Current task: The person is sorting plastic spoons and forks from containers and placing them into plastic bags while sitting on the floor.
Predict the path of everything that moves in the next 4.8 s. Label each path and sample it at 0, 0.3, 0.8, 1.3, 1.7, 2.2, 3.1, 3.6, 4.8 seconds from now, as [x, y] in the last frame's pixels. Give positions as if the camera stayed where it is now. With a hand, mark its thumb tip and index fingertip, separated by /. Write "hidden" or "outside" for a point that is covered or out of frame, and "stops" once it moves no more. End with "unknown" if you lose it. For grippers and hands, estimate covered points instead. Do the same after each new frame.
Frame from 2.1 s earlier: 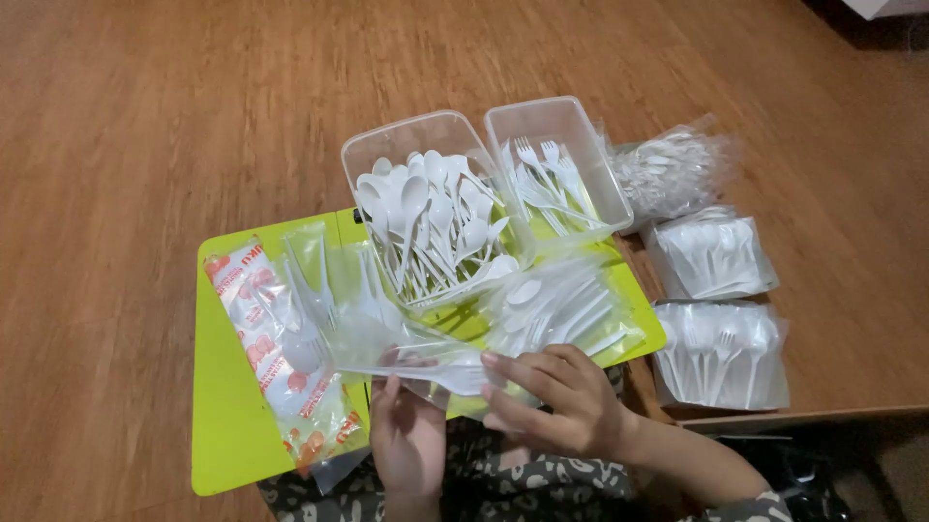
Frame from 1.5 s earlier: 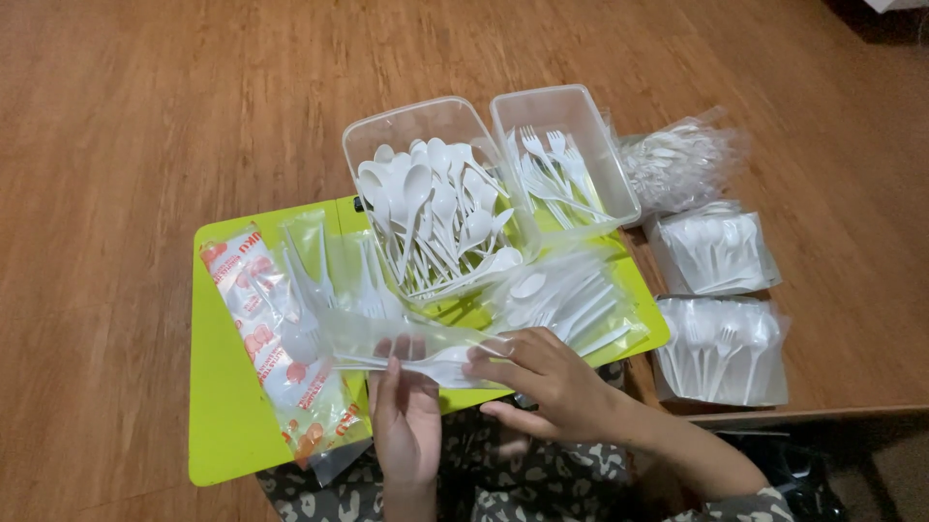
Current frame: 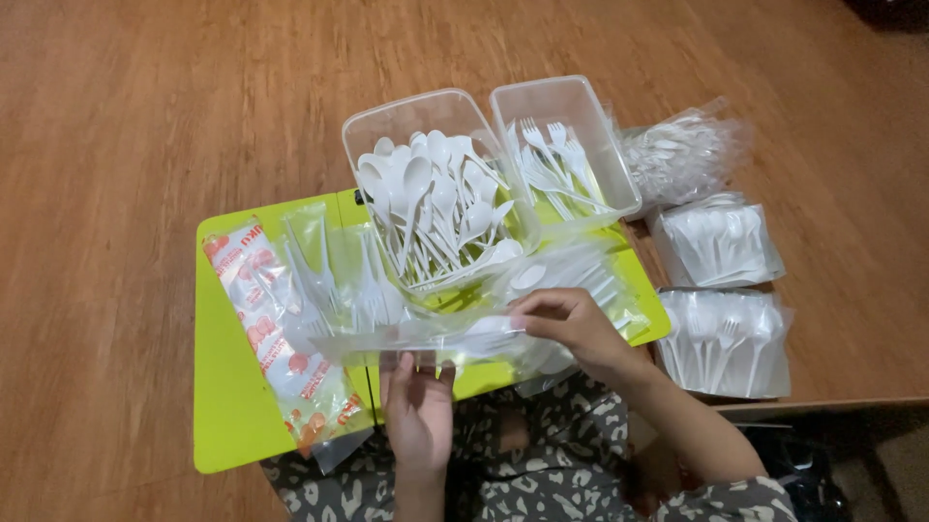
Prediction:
clear bag containing a spoon and fork: [424, 341] [431, 336] [438, 343] [431, 407] [335, 333] [294, 297] [278, 308] [283, 302] [284, 285]
left hand: [407, 360]/[397, 335] [418, 357]/[406, 328] [423, 351]/[417, 330] [397, 416]/[400, 373] [316, 342]/[327, 313] [283, 304]/[259, 276] [272, 310]/[271, 296] [276, 312]/[276, 295] [288, 296]/[273, 283]
right hand: [519, 327]/[512, 325] [514, 348]/[510, 336] [513, 329]/[515, 313] [513, 464]/[483, 388] [436, 456]/[401, 383] [326, 416]/[307, 341] [334, 331]/[330, 320] [344, 315]/[342, 311] [326, 339]/[320, 338]

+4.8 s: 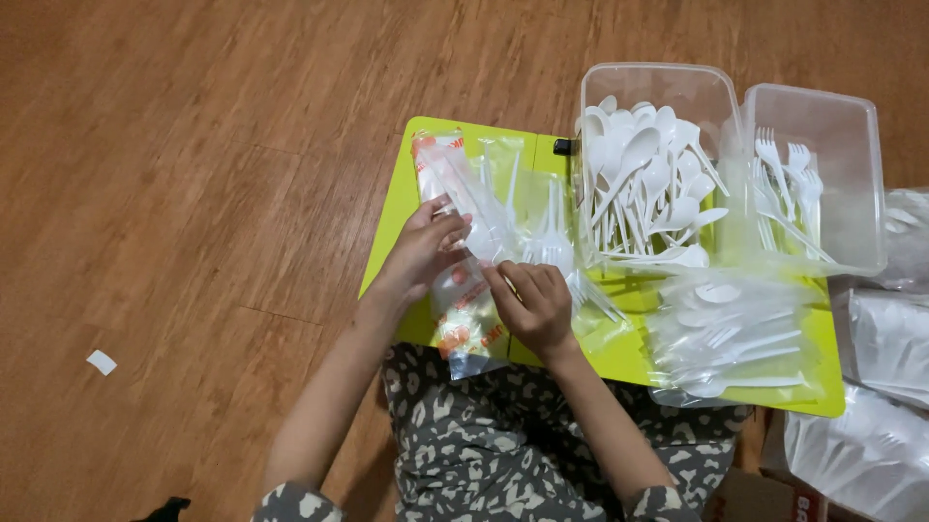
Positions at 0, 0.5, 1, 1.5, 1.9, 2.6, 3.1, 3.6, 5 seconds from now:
small clear plastic bag: hidden [460, 362] [503, 434] [661, 371] [674, 381] [664, 359] [670, 354] [660, 357] [654, 348]
white plastic fork: hidden hidden hidden hidden [805, 188] [814, 224] [718, 279] [683, 306] [767, 290]
red-and-white printed pack of bags: [457, 258] [453, 250] [450, 239] stops
left hand: [466, 220]/[449, 202] [458, 230]/[444, 193] [473, 321]/[473, 311] [643, 353]/[650, 342] [654, 375]/[653, 371] [670, 342]/[648, 329] [663, 340]/[650, 323] [649, 341]/[640, 325] [634, 331]/[628, 317]
right hand: [491, 273]/[486, 270] [468, 362]/[478, 341] [576, 497]/[572, 481] [702, 320]/[714, 285] [772, 235]/[780, 227] [815, 233]/[835, 218] [722, 299]/[726, 281] [701, 323]/[684, 299] [885, 274]/[922, 271]

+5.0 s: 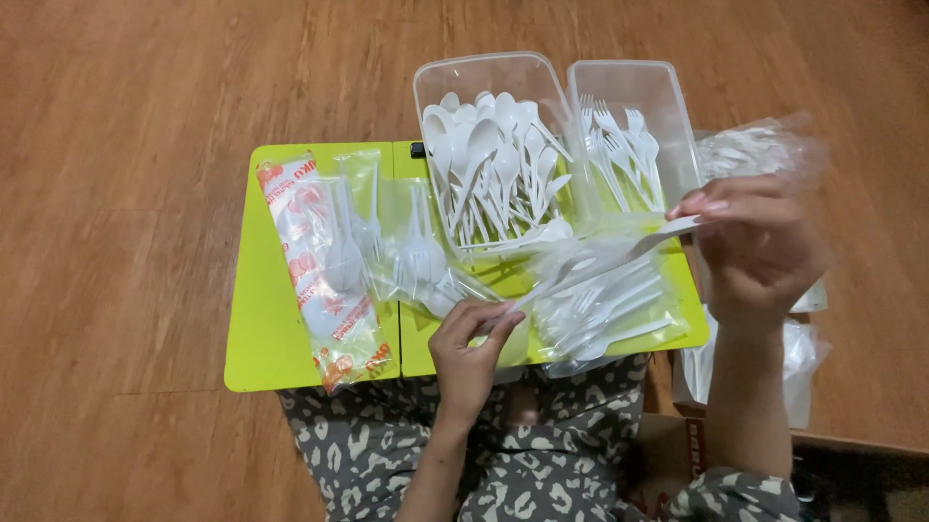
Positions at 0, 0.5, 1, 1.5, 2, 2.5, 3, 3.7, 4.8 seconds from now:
small clear plastic bag: [540, 331] [539, 333] [526, 343] [531, 353] [520, 363] [522, 387] [510, 389] [416, 294] [385, 225]
white plastic fork: [610, 257] [582, 265] [532, 299] [548, 310] [535, 329] [534, 361] [512, 386] [435, 285] [395, 228]
white plastic spoon: [621, 252] [589, 253] [515, 307] [532, 311] [499, 328] [508, 334] [502, 376] [420, 303] [379, 227]
left hand: [519, 319]/[511, 307] [522, 326]/[514, 309] [519, 329]/[512, 320] [531, 351]/[527, 337] [521, 339]/[518, 327] [524, 343]/[511, 353] [513, 364]/[519, 331] [348, 368]/[324, 364] [340, 357]/[272, 321]
right hand: [691, 222]/[712, 214] [632, 239]/[641, 229] [574, 275]/[544, 268] [580, 284]/[554, 273] [549, 304]/[534, 267] [545, 333]/[527, 307] [528, 389]/[511, 353] [507, 443]/[477, 327] [381, 399]/[368, 372]

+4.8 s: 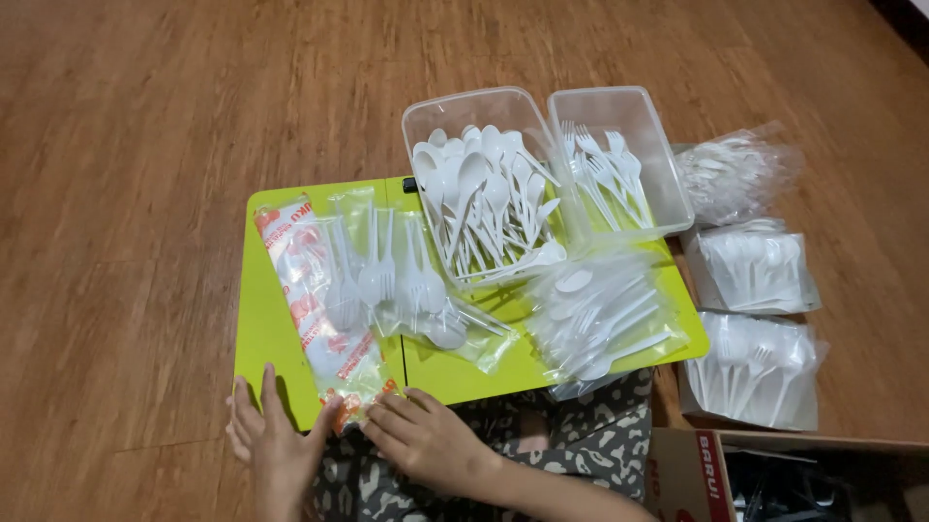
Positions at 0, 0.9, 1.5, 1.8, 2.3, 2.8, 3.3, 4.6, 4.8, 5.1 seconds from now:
left hand: [339, 402]/[268, 372] [358, 410]/[287, 372] [355, 407]/[290, 374] [353, 406]/[295, 372] [343, 400]/[297, 373] [344, 401]/[297, 373] [352, 416]/[304, 373] [349, 436]/[312, 375] [346, 428]/[314, 376] [340, 415]/[329, 384]
right hand: [383, 445]/[368, 418] [371, 427]/[368, 410] [368, 425]/[361, 410] [372, 422]/[369, 410] [370, 416]/[367, 404] [374, 419]/[365, 409] [369, 423]/[363, 412] [367, 435]/[360, 414] stops

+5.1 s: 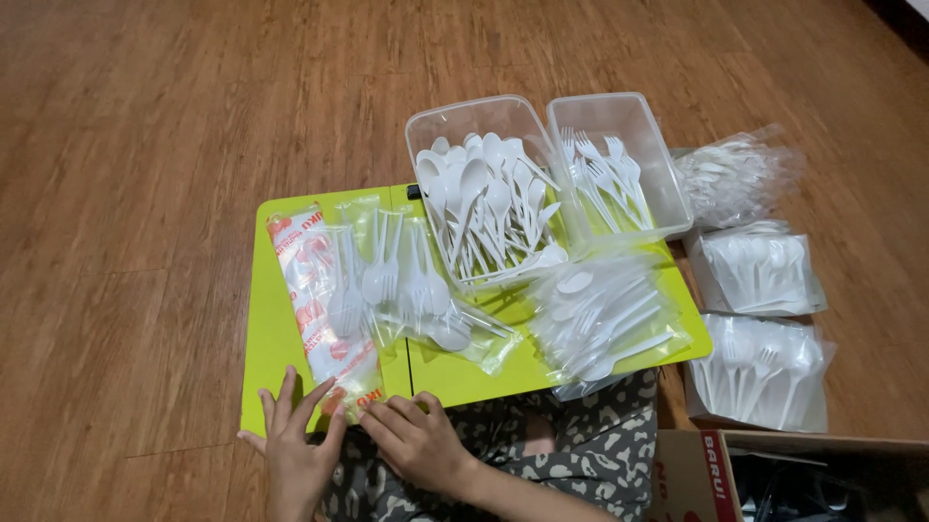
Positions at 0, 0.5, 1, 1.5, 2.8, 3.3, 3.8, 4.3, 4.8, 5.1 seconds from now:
small clear plastic bag: hidden hidden [358, 429] [359, 494] [504, 370] [501, 343] [531, 356] [537, 379] [531, 387] [518, 392]
white plastic fork: hidden hidden hidden hidden [622, 160] [741, 129] [656, 277] [611, 302] [548, 330] [470, 345]
left hand: [346, 418]/[335, 387] [358, 424]/[337, 381] [363, 426]/[335, 378] [362, 427]/[336, 382] [488, 334]/[498, 324] [503, 318]/[494, 313] [549, 349]/[536, 331] [563, 368]/[560, 359] [538, 372]/[543, 364] [491, 364]/[514, 358]
right hand: [377, 437]/[361, 410] [377, 426]/[370, 409] [374, 425]/[369, 418] outside [635, 184]/[632, 183] [680, 196]/[683, 184] [567, 342]/[574, 329] [568, 362]/[561, 347] [555, 348]/[536, 325] [482, 214]/[467, 208]

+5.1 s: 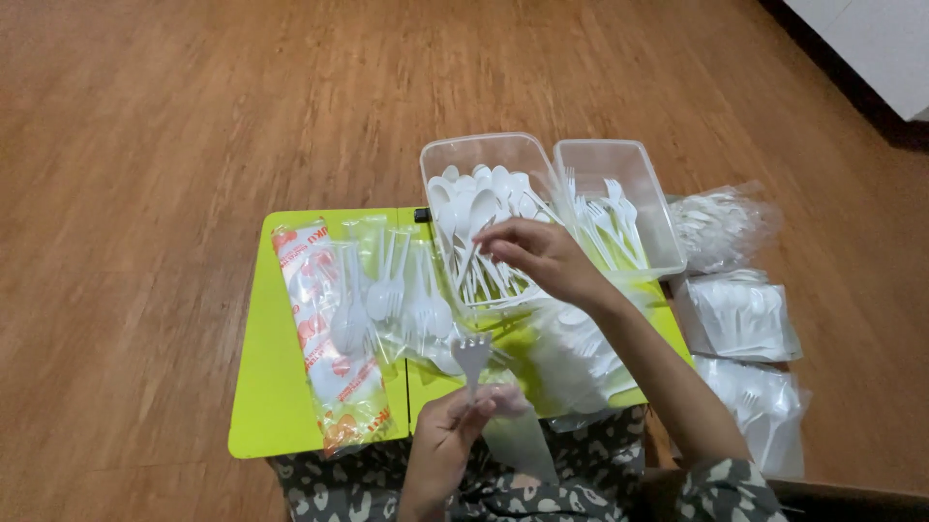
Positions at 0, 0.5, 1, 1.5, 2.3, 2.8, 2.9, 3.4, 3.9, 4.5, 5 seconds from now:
small clear plastic bag: [517, 432] [495, 418] [522, 419] [534, 423] [551, 429] [555, 432] [556, 429] [556, 435] [549, 416] [552, 425] [544, 440]
white plastic fork: [472, 380] [455, 365] [494, 353] [509, 356] [521, 367] [534, 374] [532, 373] [527, 381] [518, 384] [513, 399] [529, 406]
white plastic spoon: hidden hidden [517, 212] [537, 223] [662, 281] [659, 305] [644, 313] [589, 328] [589, 312] [559, 340] [564, 365]
left hand: [493, 402]/[514, 396] [473, 384]/[486, 362] [506, 383]/[521, 359] [520, 385]/[536, 368] [534, 394]/[546, 373] [545, 403]/[553, 376] [536, 414]/[554, 376] [548, 403]/[553, 387] [541, 400]/[552, 377] [547, 401]/[546, 404] [554, 412]/[552, 386]
right hand: [493, 251]/[478, 243] [480, 224]/[484, 205] [520, 214]/[522, 180] [539, 226]/[553, 201] [670, 286]/[680, 227] [670, 312]/[706, 256] [656, 320]/[691, 264] [598, 326]/[614, 279] [594, 312]/[607, 256] [562, 349]/[567, 294] [557, 366]/[558, 350]

